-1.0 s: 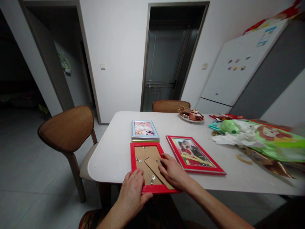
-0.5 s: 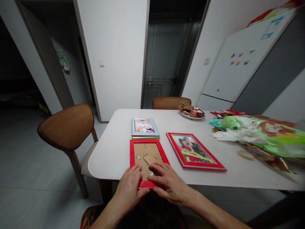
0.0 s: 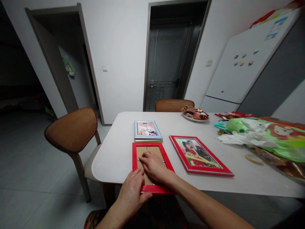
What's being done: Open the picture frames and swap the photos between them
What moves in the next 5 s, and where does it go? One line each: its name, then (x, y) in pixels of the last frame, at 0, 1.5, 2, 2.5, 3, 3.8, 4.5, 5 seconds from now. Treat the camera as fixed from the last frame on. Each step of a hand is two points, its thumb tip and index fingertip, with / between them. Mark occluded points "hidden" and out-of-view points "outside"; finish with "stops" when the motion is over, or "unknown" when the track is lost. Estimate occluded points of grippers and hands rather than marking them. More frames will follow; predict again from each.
red picture frame with purple photo: (152, 165) (151, 167) (169, 151) (200, 148) (198, 151) stops
light blue picture frame: (147, 130) (147, 130) (147, 130) (147, 130) (147, 130) (143, 144) (149, 167) (149, 168)
pink photo of person in white: (147, 129) (147, 129) (147, 129) (147, 129) (147, 129) (143, 144) hidden hidden
left hand: (149, 195)/(147, 180) (151, 195)/(154, 181) (170, 170)/(159, 156) (190, 166)/(187, 152) (171, 163)/(166, 152) (138, 150)/(138, 147) (158, 190)/(166, 178) (146, 197)/(146, 178)
right hand: (144, 163)/(141, 162) (169, 149)/(167, 148) (167, 159)/(164, 157) (207, 146)/(202, 141) (187, 144)/(183, 138) (144, 161)/(142, 155) (164, 166)/(157, 158) (163, 167)/(159, 158)

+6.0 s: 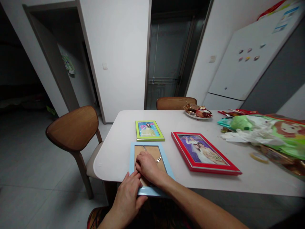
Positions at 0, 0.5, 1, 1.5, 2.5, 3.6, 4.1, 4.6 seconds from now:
light blue picture frame: (150, 167) (151, 168) (149, 167) (151, 168) (152, 166) (158, 165) (159, 168) (157, 167)
larger brown backing board with stand: (150, 165) (150, 167) (149, 166) (150, 167) (113, 164) stops
pink photo of person in white: hidden hidden hidden hidden (152, 165) (138, 155) (135, 167) (134, 159)
left hand: (142, 196)/(144, 187) (143, 198)/(144, 189) (143, 198)/(144, 189) (142, 197)/(145, 188) (101, 181)/(112, 168) (131, 165)/(129, 150) (121, 186)/(118, 174) (127, 176)/(133, 164)
right hand: (138, 163)/(137, 165) (145, 149)/(144, 149) (155, 185)/(150, 184) (152, 174)/(149, 168) (160, 158)/(158, 151) (169, 158)/(171, 146) (170, 161)/(170, 154) (152, 163)/(149, 161)

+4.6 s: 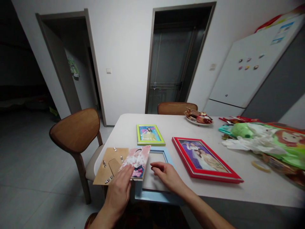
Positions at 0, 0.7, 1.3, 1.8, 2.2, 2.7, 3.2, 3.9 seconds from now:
larger brown backing board with stand: (112, 165) (112, 165) (112, 165) (112, 165) (112, 166) (118, 163) (155, 169) (152, 168)
pink photo of person in white: (135, 162) (162, 169) (156, 169) (156, 170) (155, 169) (157, 169) hidden hidden
left hand: (127, 179)/(134, 167) (145, 188)/(145, 174) (149, 203)/(152, 186) (153, 196)/(157, 184) (125, 195)/(129, 172) (113, 178)/(113, 167) (152, 189)/(154, 178) (149, 202)/(148, 191)
right hand: (153, 167)/(149, 165) (170, 160)/(162, 153) (162, 160)/(164, 150) (165, 166)/(164, 158) (144, 172)/(142, 164) (127, 179)/(125, 161) (175, 191)/(168, 177) (164, 170)/(159, 165)

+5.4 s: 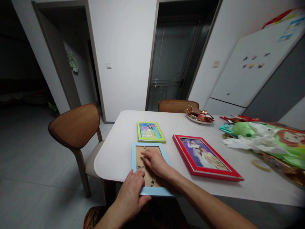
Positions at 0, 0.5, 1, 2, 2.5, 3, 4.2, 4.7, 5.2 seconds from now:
light blue picture frame: (151, 167) (151, 168) (152, 169) (151, 160) (185, 144) (209, 151) (205, 153) stops
lime green picture frame: (150, 132) (150, 132) (150, 132) (150, 132) (150, 132) (150, 132) (153, 153) (154, 152) (145, 159)
larger brown backing board with stand: (151, 166) (150, 167) (151, 168) (150, 160) hidden hidden hidden hidden hidden
pink photo of person in white: hidden hidden hidden hidden (185, 143) (209, 150) (205, 152) stops
blue photo of woman in yellow dress: (150, 131) (150, 131) (150, 131) (150, 131) (150, 131) (150, 131) (153, 152) (152, 150) hidden
left hand: (147, 199)/(147, 185) (147, 199)/(147, 183) (146, 199)/(147, 181) (147, 187)/(152, 174) (183, 159)/(165, 140) (197, 168)/(195, 156) (159, 183)/(157, 163) (152, 175)/(151, 159) (136, 178)/(127, 162)
right hand: (145, 157)/(141, 155) (145, 148)/(146, 150) (147, 148)/(147, 150) (172, 159)/(169, 153) (191, 150)/(188, 143) (219, 150)/(213, 145) (164, 172)/(154, 165) (174, 156)/(170, 148) (150, 169)/(146, 158)

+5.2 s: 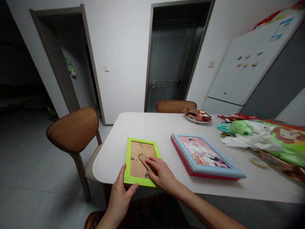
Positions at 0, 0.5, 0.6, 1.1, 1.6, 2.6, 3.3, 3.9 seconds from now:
lime green picture frame: (143, 161) (145, 163) (145, 163) (146, 164) (147, 164) (146, 166) (146, 166) (150, 167)
smaller brown backing board with stand: (143, 160) (145, 162) (145, 162) (146, 164) (146, 164) (146, 165) (145, 165) (131, 157)
left hand: (135, 181)/(126, 165) (136, 186)/(132, 170) (136, 187)/(132, 171) (138, 190)/(139, 179) (140, 191)/(141, 178) (140, 192)/(141, 175) (140, 194)/(142, 182) (124, 163)/(122, 155)
right hand: (149, 171)/(145, 160) (150, 176)/(144, 167) (150, 176)/(144, 168) (149, 180)/(143, 177) (158, 162)/(154, 160) (139, 154)/(140, 155) (150, 175)/(148, 165) (144, 161)/(142, 152)

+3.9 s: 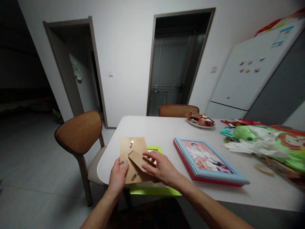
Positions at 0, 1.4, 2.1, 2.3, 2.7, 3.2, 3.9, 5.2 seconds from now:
smaller brown backing board with stand: (135, 159) (112, 166) (112, 166) (112, 166) (112, 166) (112, 166) (112, 166) (146, 166)
blue photo of woman in yellow dress: hidden (146, 152) (131, 168) (132, 167) (131, 157) (157, 163) (156, 167) (161, 159)
left hand: (128, 165)/(126, 157) (146, 172)/(149, 154) (120, 179)/(118, 169) (127, 186)/(129, 171) (128, 176)/(134, 159) (140, 169)/(135, 158) (148, 186)/(151, 179) (137, 184)/(139, 172)
right hand: (148, 164)/(145, 154) (164, 161)/(167, 149) (168, 167)/(167, 158) (155, 166)/(153, 156) (139, 156)/(143, 141) (166, 162)/(161, 150) (165, 160)/(162, 158) (159, 181)/(153, 170)

